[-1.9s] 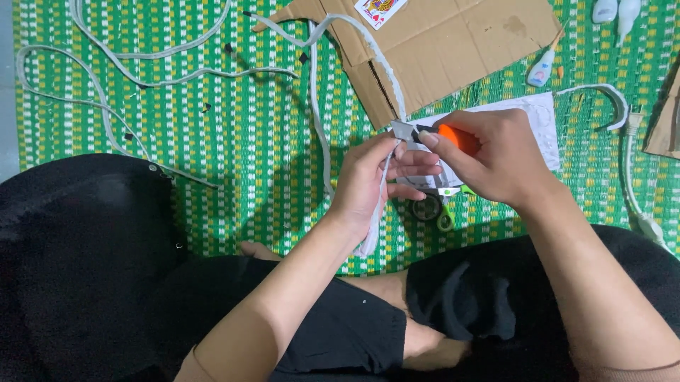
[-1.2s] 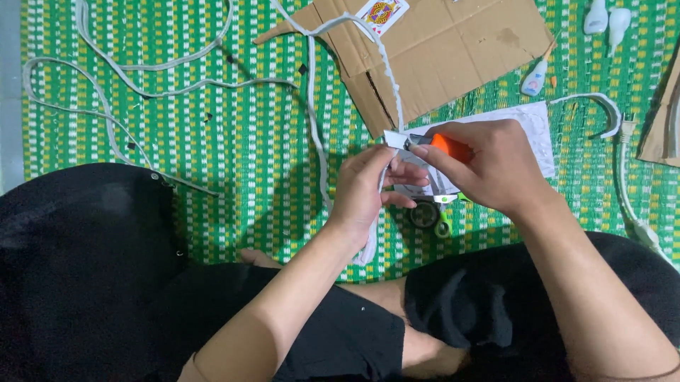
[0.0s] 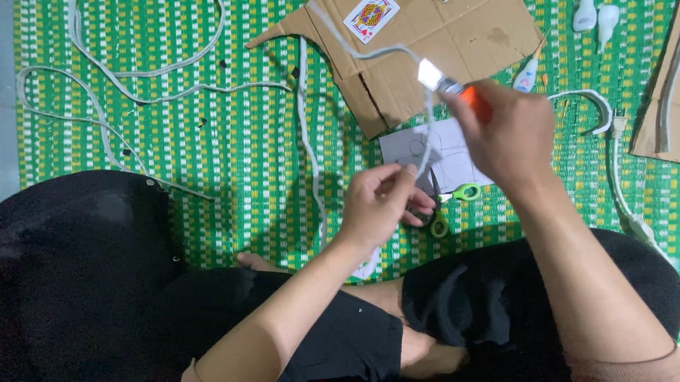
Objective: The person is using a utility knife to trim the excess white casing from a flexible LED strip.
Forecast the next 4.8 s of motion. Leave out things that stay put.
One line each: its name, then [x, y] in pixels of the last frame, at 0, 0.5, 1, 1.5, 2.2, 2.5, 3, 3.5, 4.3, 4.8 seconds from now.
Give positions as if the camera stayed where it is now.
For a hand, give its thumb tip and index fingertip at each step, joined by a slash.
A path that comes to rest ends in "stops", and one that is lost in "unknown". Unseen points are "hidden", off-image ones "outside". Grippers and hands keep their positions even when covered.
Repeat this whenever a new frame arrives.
orange utility knife: [470, 99] [484, 104] [513, 91] [516, 88] [535, 77] [492, 86] [414, 199] [438, 165] [439, 120] [429, 125]
white flexible LED strip: [419, 175] [431, 180] [423, 184] [418, 180] [391, 170] [379, 177] [375, 192] [406, 184] [404, 176] [404, 165]
left hand: [414, 168]/[422, 191] [422, 185]/[430, 208] [409, 174]/[422, 199] [410, 168]/[423, 190] [389, 155]/[393, 193] [378, 146]/[387, 179] [361, 122]/[377, 160] [380, 136]/[387, 193] [394, 170]/[427, 195] [400, 155]/[415, 178]
right hand: [447, 90]/[464, 104] [450, 106]/[454, 125] [481, 89]/[473, 104] [489, 80]/[480, 94] [511, 59]/[495, 73] [478, 69]/[457, 83] [374, 222]/[397, 228] [404, 170]/[413, 197] [409, 119]/[416, 150] [401, 124]/[411, 151]

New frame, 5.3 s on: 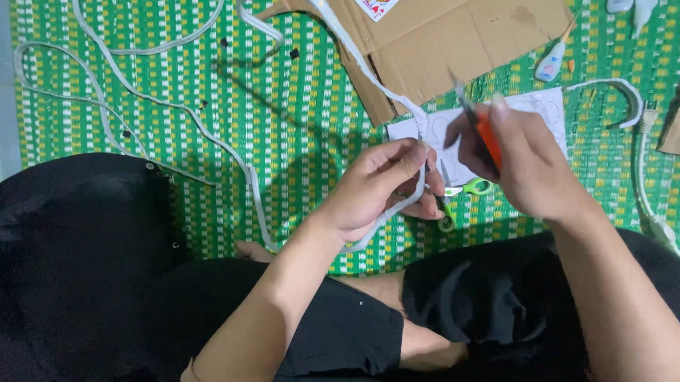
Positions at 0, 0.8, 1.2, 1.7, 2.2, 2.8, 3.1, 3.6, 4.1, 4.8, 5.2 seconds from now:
orange utility knife: [486, 133] [463, 149] [481, 124] [483, 95] [481, 100] [468, 110] [492, 91] [479, 96] [461, 103] [468, 158] [476, 151]
white flexible LED strip: [424, 154] [428, 160] [448, 180] [441, 161] [436, 155] [431, 149] [449, 145] [436, 145] [426, 144] [422, 150] [424, 150]
left hand: [418, 151]/[434, 165] [425, 157]/[440, 174] [445, 197]/[451, 211] [437, 177]/[443, 186] [431, 156]/[448, 163] [432, 153]/[443, 155] [417, 150]/[451, 183] [428, 159]/[447, 156] [428, 158]/[436, 149] [420, 168]/[419, 151] [431, 164]/[425, 155]
right hand: [495, 99]/[450, 148] [470, 145]/[474, 162] [432, 144]/[458, 143] [458, 98]/[449, 126] [450, 101]/[439, 122] [444, 102]/[438, 125] [471, 70]/[472, 100] [452, 87]/[437, 104] [438, 93]/[437, 117] [454, 155]/[466, 165] [455, 143]/[465, 155]

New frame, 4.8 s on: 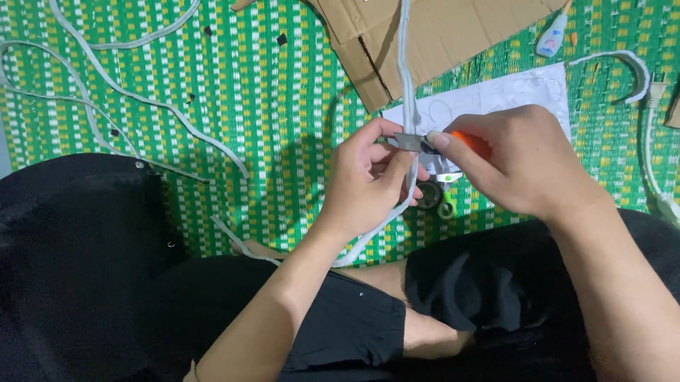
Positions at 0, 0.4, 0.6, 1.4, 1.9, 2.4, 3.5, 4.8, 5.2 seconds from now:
orange utility knife: [459, 144] [467, 136] [467, 133] [464, 120] [530, 49] [482, 112] [463, 112] [449, 69] [477, 80]
white flexible LED strip: [411, 138] [412, 138] [413, 139] [411, 136] [440, 175] [405, 148] [421, 151] [403, 135] [377, 137]
left hand: [410, 157]/[407, 139] [419, 152]/[413, 143] [419, 153]/[415, 140] [413, 150]/[416, 138] [440, 196]/[440, 186] [397, 151]/[416, 149] [414, 157]/[429, 183] [398, 99]/[426, 146] [349, 95]/[419, 146]
right hand: [444, 142]/[458, 151] [445, 128]/[456, 141] [443, 127]/[459, 132] [448, 100]/[462, 111] [536, 14]/[529, 78] [467, 103]/[433, 120] [418, 124]/[420, 137] [388, 96]/[401, 93] [429, 101]/[432, 108]

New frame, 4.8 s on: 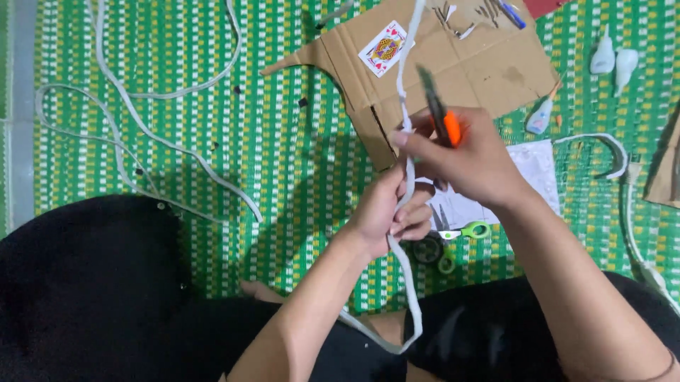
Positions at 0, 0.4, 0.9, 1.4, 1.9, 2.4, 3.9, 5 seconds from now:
orange utility knife: [446, 125] [469, 134] [476, 123] [467, 115] [469, 105] [470, 138] [475, 118] [443, 148]
white flexible LED strip: [409, 175] [387, 175] [415, 170] [435, 178] [443, 168] [411, 166] [419, 168] [401, 157]
left hand: [405, 146]/[428, 185] [366, 141]/[422, 184] [411, 152]/[423, 213] [425, 167]/[433, 181] [414, 146]/[452, 162] [405, 146]/[411, 158] [412, 158]/[423, 167] [401, 148]/[404, 160]
right hand: [397, 143]/[408, 141] [430, 149]/[433, 154] [447, 121]/[440, 134] [435, 123]/[436, 132] [438, 109]/[438, 121] [480, 116]/[456, 149] [464, 113]/[483, 128] [434, 146]/[454, 167]

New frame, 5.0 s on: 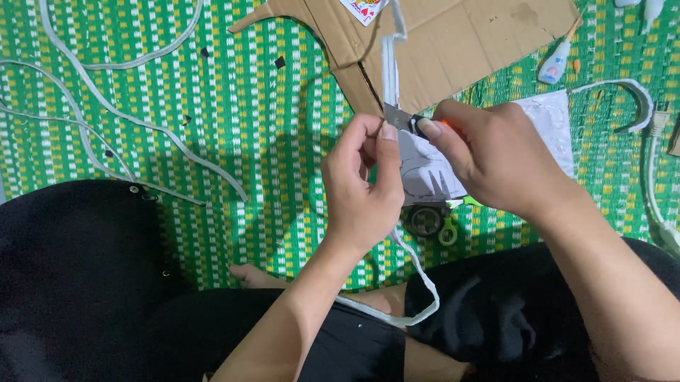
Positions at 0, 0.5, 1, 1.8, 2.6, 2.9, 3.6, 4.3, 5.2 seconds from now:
orange utility knife: [441, 127] [480, 86] [448, 129] [479, 91] [436, 140] [443, 114] [449, 121] [436, 138] [466, 101]
white flexible LED strip: [393, 143] [409, 152] [406, 158] [412, 159] [399, 162] [406, 157] [397, 152] [397, 155] [408, 166]
left hand: [393, 133]/[397, 146] [409, 145]/[417, 154] [401, 136]/[415, 143] [402, 145]/[419, 166] [390, 138]/[410, 152] [395, 144]/[415, 160] [384, 134]/[402, 152] [388, 136]/[406, 146] [395, 150]/[417, 172]
right hand: [431, 125]/[453, 148] [494, 72]/[488, 112] [430, 137]/[446, 140] [471, 87]/[470, 112] [418, 139]/[425, 141] [428, 114]/[437, 119] [435, 122]/[447, 142] [414, 137]/[437, 151] [461, 91]/[457, 129]

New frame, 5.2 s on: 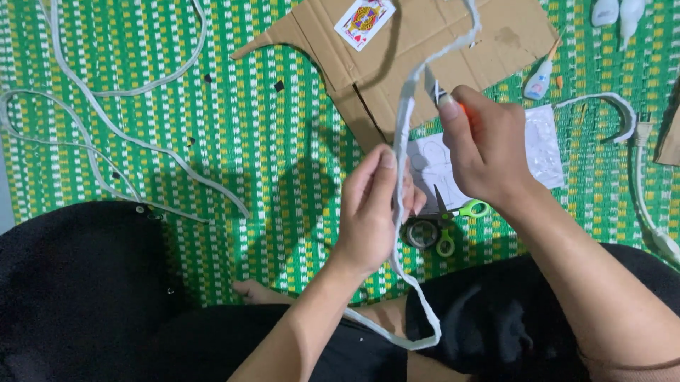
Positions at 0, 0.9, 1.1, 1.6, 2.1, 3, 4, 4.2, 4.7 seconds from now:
orange utility knife: [455, 108] [439, 116] [445, 98] [450, 128] [462, 138] [449, 111] [422, 143] [449, 128] [426, 144]
white flexible LED strip: [401, 172] [400, 167] [399, 167] [387, 166] [385, 173] [384, 169] [391, 171] [387, 170] [377, 169]
left hand: [388, 157]/[410, 178] [392, 151]/[410, 176] [389, 146]/[409, 174] [382, 138]/[397, 164] [383, 150]/[390, 175] [378, 138]/[397, 162] [385, 144]/[396, 174] [381, 145]/[392, 174] [369, 142]/[384, 167]
right hand: [450, 99]/[448, 135] [429, 108]/[438, 140] [450, 86]/[438, 134] [449, 107]/[437, 118] [452, 94]/[447, 134] [434, 103]/[438, 128] [411, 135]/[417, 174] [438, 127]/[441, 153] [432, 132]/[403, 146]

